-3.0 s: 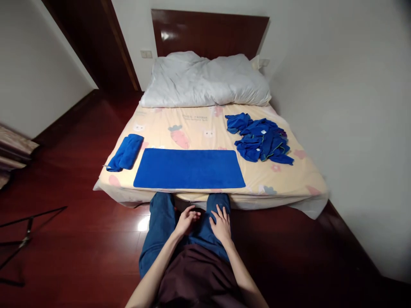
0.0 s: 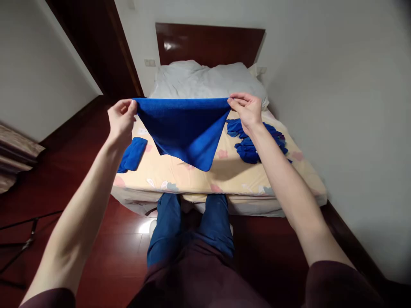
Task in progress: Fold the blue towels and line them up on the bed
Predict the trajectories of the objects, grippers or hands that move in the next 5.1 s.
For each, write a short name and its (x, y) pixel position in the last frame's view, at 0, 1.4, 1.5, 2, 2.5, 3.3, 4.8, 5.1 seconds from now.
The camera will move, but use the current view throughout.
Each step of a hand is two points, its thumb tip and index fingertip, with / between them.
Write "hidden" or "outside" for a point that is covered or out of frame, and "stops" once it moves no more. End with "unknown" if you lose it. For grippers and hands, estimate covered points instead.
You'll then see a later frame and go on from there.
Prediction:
blue towel: (184, 127) (195, 168) (194, 169) (191, 197) (191, 183) (192, 166) (192, 171) (192, 170)
right hand: (225, 100)/(230, 98) (246, 151)/(251, 146) (245, 151)/(250, 147) (243, 203)/(246, 198) (227, 156)/(232, 155) (211, 184)/(214, 184) (214, 188)/(215, 189) (212, 179)/(215, 184)

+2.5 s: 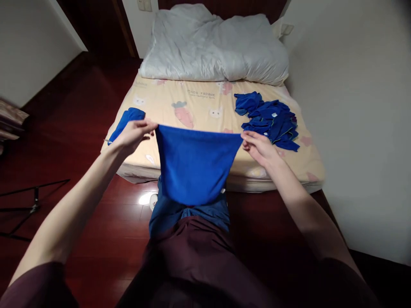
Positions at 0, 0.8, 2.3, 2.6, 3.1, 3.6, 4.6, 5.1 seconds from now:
blue towel: (195, 163) (194, 146) (193, 150) (194, 150) (193, 153) (193, 154) (194, 141) (193, 139)
left hand: (159, 124)/(156, 129) (172, 160)/(171, 161) (170, 164)/(168, 165) (171, 156)/(170, 159) (177, 129)/(175, 132) (181, 122)/(180, 124) (177, 112)/(178, 113) (189, 124)/(185, 118)
right hand: (240, 135)/(245, 134) (213, 164)/(216, 165) (216, 169)/(216, 170) (214, 159)/(217, 165) (212, 130)/(214, 135) (216, 129)/(215, 132) (213, 117)/(212, 119) (205, 124)/(207, 119)

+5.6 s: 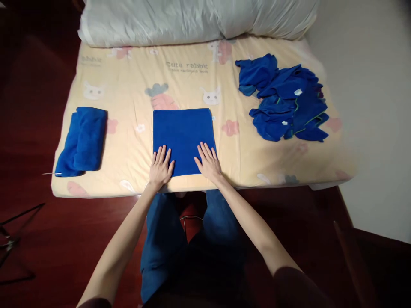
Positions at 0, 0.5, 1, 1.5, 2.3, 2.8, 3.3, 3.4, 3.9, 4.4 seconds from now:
left hand: (175, 164)/(172, 150) (156, 191)/(153, 176) (159, 183)/(165, 173) (154, 175)/(158, 169) (152, 173)/(156, 172) (151, 172)/(156, 172) (154, 172)/(157, 174) (154, 172)/(157, 174) stops
right hand: (195, 160)/(196, 147) (221, 177)/(220, 164) (215, 174)/(209, 163) (218, 171)/(212, 164) (219, 167)/(217, 165) (221, 166)/(218, 169) (218, 164)/(215, 164) stops

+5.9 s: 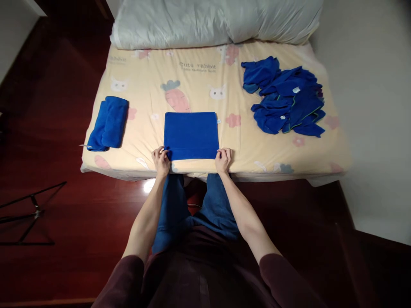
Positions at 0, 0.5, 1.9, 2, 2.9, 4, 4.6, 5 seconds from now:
left hand: (165, 154)/(170, 152) (170, 157)/(173, 150) (164, 150)/(164, 150) (164, 151)/(164, 151) (164, 153)/(161, 152) (162, 154)/(161, 152) (162, 155)/(165, 152) (169, 159)/(171, 150)
right hand: (222, 151)/(217, 151) (220, 152)/(214, 151) (218, 149)/(218, 151) (218, 149)/(218, 151) (217, 149)/(217, 153) (218, 149)/(219, 151) (224, 152)/(221, 150) (214, 156)/(212, 148)

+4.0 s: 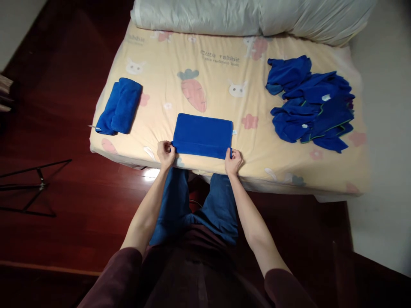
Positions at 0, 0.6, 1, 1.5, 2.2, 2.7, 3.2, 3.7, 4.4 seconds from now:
left hand: (171, 146)/(170, 144) (171, 147)/(174, 144) (177, 152)/(180, 143) (174, 146)/(177, 141) (171, 143)/(171, 144) (172, 143)/(170, 140) (173, 142)/(170, 140) (174, 143)/(171, 139) (176, 150)/(178, 140)
right hand: (230, 149)/(230, 151) (236, 153)/(233, 150) (225, 155)/(223, 147) (230, 157)/(226, 148) (230, 150)/(229, 152) (230, 150)/(230, 150) (230, 149)/(231, 149) (232, 151)/(230, 150) (228, 158)/(225, 148)

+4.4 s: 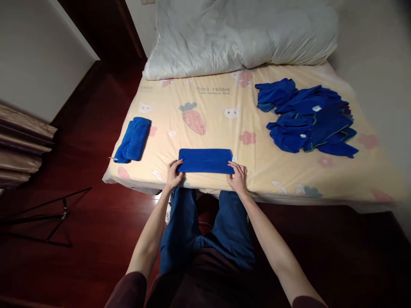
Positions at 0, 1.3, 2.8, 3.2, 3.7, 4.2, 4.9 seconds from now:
blue towel: (205, 161) (207, 168) (204, 168) (201, 165) (169, 141) (146, 136) (142, 137)
left hand: (183, 171)/(185, 162) (181, 164)/(179, 161) (199, 165)/(198, 169) (195, 155)/(195, 157) (170, 127)/(172, 119) unknown
right hand: (232, 174)/(229, 165) (234, 166)/(234, 168) (215, 172)/(210, 165) (217, 174)/(213, 161) (168, 158)/(171, 150) (141, 149)/(146, 145) unknown

